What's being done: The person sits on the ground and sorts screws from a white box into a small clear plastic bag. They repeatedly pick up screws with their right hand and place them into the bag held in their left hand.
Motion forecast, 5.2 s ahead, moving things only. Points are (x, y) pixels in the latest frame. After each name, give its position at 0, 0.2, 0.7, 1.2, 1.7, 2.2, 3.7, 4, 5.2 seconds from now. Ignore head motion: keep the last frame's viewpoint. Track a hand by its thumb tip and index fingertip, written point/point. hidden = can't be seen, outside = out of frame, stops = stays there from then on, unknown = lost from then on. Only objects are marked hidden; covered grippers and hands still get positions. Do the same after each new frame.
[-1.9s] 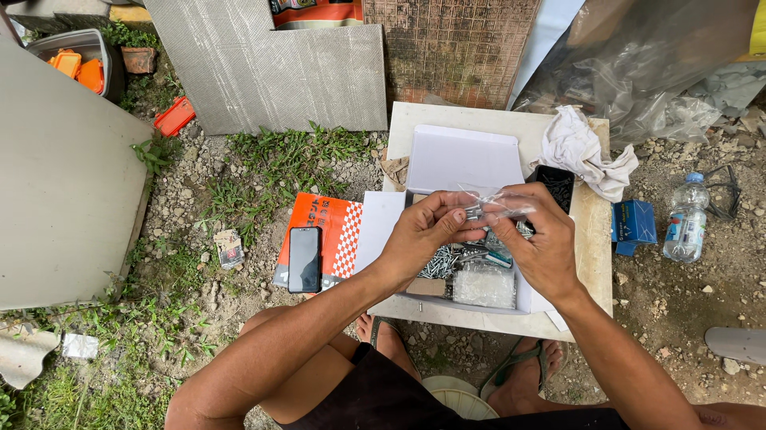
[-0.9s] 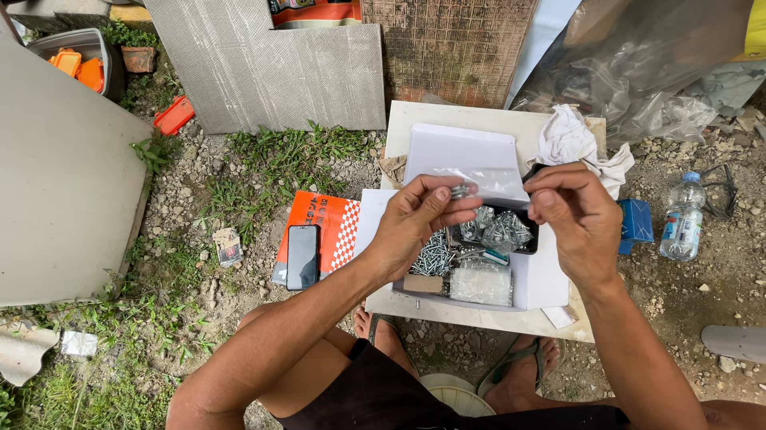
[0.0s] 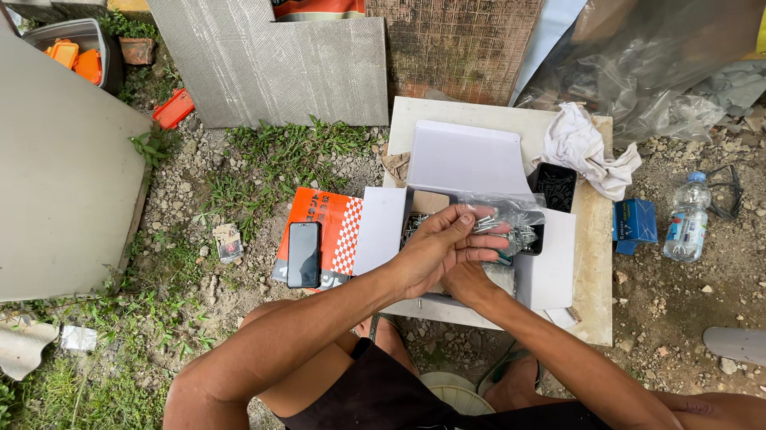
small clear plastic bag of screws: (497, 217) (496, 212) (488, 193) (498, 204) (503, 216) (504, 220) (497, 217) (495, 213) (486, 198)
left hand: (473, 217)/(491, 215) (477, 221)/(491, 210) (457, 196)/(475, 190) (469, 208)/(487, 205) (475, 220)/(494, 210) (471, 217)/(497, 213) (473, 216)/(486, 213) (468, 209)/(481, 208) (467, 214)/(479, 205)
right hand: (441, 264)/(439, 268) (436, 265)/(439, 267) (472, 252)/(477, 250) (560, 197)/(568, 193) (502, 247)/(488, 200) (503, 248)/(476, 224) (435, 270)/(438, 266) (423, 261)/(429, 268) (530, 195)/(508, 180)

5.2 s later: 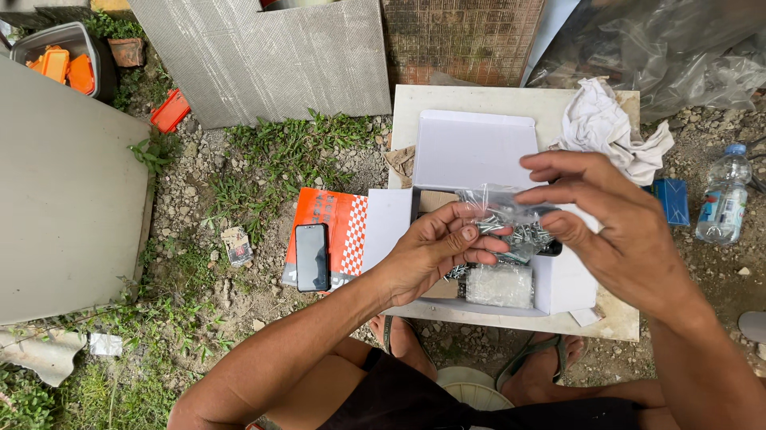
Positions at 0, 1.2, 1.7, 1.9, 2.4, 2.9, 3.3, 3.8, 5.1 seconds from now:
small clear plastic bag of screws: (497, 211) (492, 206) (494, 217) (498, 221) (497, 240) (475, 203) (502, 236) (497, 248) (486, 241)
left hand: (475, 230)/(489, 218) (458, 218)/(471, 201) (470, 230)/(490, 213) (477, 241)/(489, 226) (482, 274)/(482, 254) (473, 241)/(492, 204) (485, 263)/(505, 240) (490, 275)/(504, 243) (474, 257)/(495, 239)
right hand: (546, 219)/(520, 198) (505, 245)/(481, 208) (511, 227)/(491, 210) (508, 237)/(486, 216) (520, 242)/(505, 236) (509, 242)/(523, 170) (525, 253)/(524, 215) (503, 287)/(475, 254) (513, 260)/(496, 233)

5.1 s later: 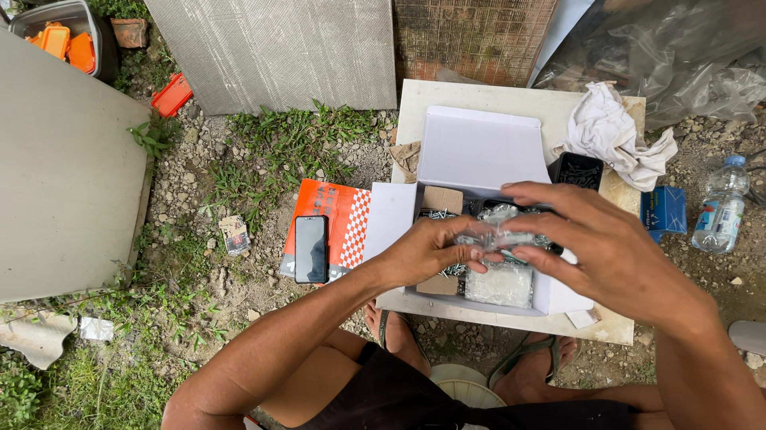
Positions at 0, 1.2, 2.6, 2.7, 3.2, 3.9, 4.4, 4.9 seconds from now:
small clear plastic bag of screws: (493, 236) (457, 191) (455, 193) (459, 195) (474, 212) (469, 215) (455, 200) (492, 240)
left hand: (479, 252)/(501, 235) (470, 221)/(485, 199) (467, 233)/(481, 195) (471, 236)/(485, 197) (479, 254)/(500, 212) (476, 249)/(492, 219) (461, 230)/(474, 205) (488, 274)/(500, 254)
right hand: (521, 256)/(505, 228) (500, 254)/(503, 247) (471, 270)/(464, 265) (472, 279)/(464, 270) (451, 248)/(449, 278) (450, 269)/(446, 271) (499, 260)/(496, 254) (528, 246)/(529, 235)

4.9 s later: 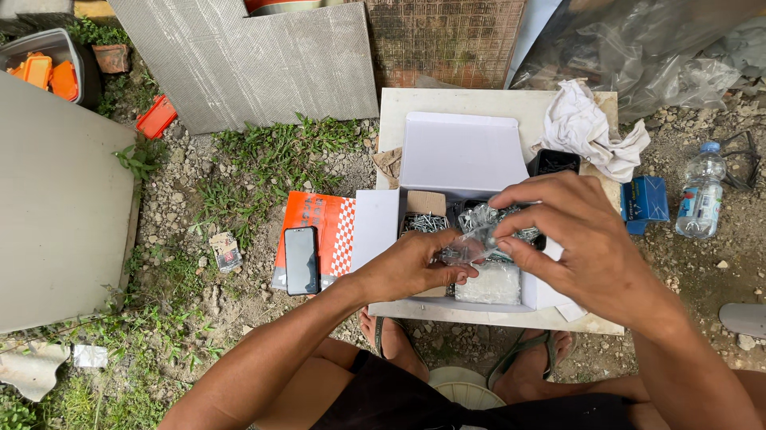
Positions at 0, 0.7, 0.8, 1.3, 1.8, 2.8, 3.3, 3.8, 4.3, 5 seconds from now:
small clear plastic bag of screws: (468, 241) (422, 194) (422, 196) (433, 203) (435, 205) (458, 227) (471, 241) (413, 184) (436, 203) (435, 202)
silver screw: hidden hidden hidden hidden hidden (498, 256) (487, 244) hidden hidden hidden
left hand: (469, 275)/(479, 254) (439, 224)/(450, 197) (439, 224)/(448, 193) (449, 238)/(461, 208) (452, 238)/(463, 209) (460, 253)/(474, 234) (471, 267)/(487, 245) (432, 215)/(440, 182) (446, 233)/(457, 204) (446, 233)/(456, 205)
right hand: (500, 245)/(499, 234) (500, 225)/(491, 216) (477, 244)/(470, 244) (459, 277)/(442, 270) (443, 274)/(427, 267) (501, 269)/(507, 253) (510, 263)/(500, 223) (454, 244)/(454, 241) (409, 262)/(417, 261) (399, 250)/(406, 260)

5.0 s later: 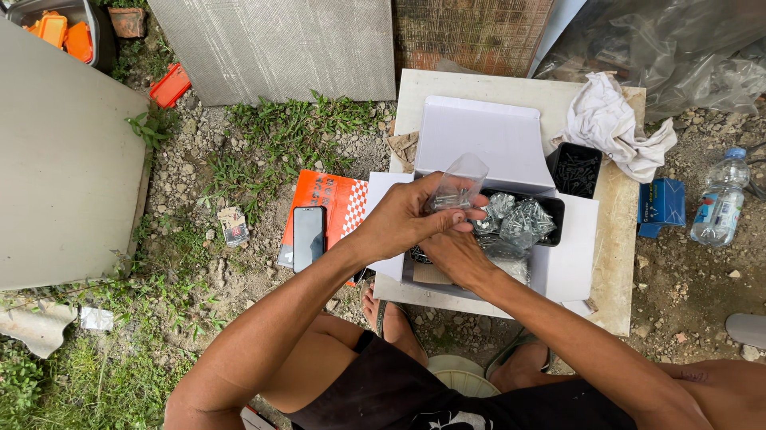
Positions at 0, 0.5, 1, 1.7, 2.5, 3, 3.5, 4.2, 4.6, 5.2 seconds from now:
small clear plastic bag of screws: (457, 185) (454, 184) (460, 193) (486, 228) (452, 175) (456, 173) (453, 169) (476, 197) (485, 213) (452, 167)
silver screw: hidden hidden (518, 228) (502, 235) hidden hidden hidden hidden hidden hidden
silver screw: hidden hidden hidden hidden hidden hidden hidden (518, 198) (508, 209) hidden
left hand: (466, 218)/(479, 189) (463, 217)/(476, 186) (462, 218)/(477, 196) (483, 254)/(504, 234) (467, 211)/(479, 170) (466, 207)/(479, 174) (462, 200)/(475, 178) (470, 221)/(485, 202) (476, 238)/(496, 213) (462, 199)/(474, 171)
right hand: (412, 233)/(418, 245) (432, 251)/(435, 250) (538, 236)/(536, 222) (516, 230)/(510, 214) (456, 253)/(436, 239) (444, 249)/(433, 244) (437, 251)/(433, 250) (527, 204)/(525, 196) (516, 218)/(516, 194) (457, 260)/(442, 253)

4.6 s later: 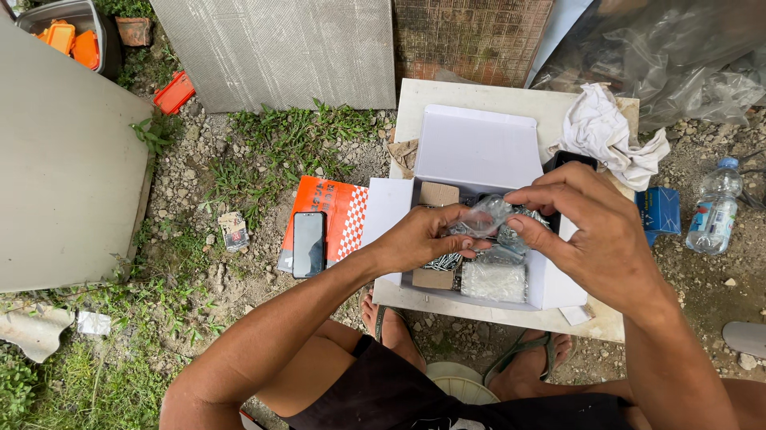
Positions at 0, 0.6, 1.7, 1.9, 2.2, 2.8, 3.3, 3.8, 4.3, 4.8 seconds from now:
small clear plastic bag of screws: (481, 217) (449, 173) (458, 184) (457, 182) (455, 183) (456, 179) (459, 182) (456, 181) (441, 171) (463, 192)
left hand: (472, 242)/(492, 218) (459, 203)/(471, 176) (464, 215)/(477, 189) (465, 213)/(478, 187) (462, 215)/(475, 189) (464, 210)/(478, 185) (463, 214)/(478, 188) (462, 212)/(476, 186) (449, 201)/(461, 172) (461, 222)/(476, 200)
right hand: (511, 221)/(511, 198) (454, 264)/(439, 258) (461, 274)/(444, 242) (458, 271)/(440, 247) (450, 260)/(437, 253) (417, 227)/(422, 235) (422, 228)/(419, 216) (421, 223)/(421, 214) (444, 252)/(446, 253) (527, 224)/(519, 213)

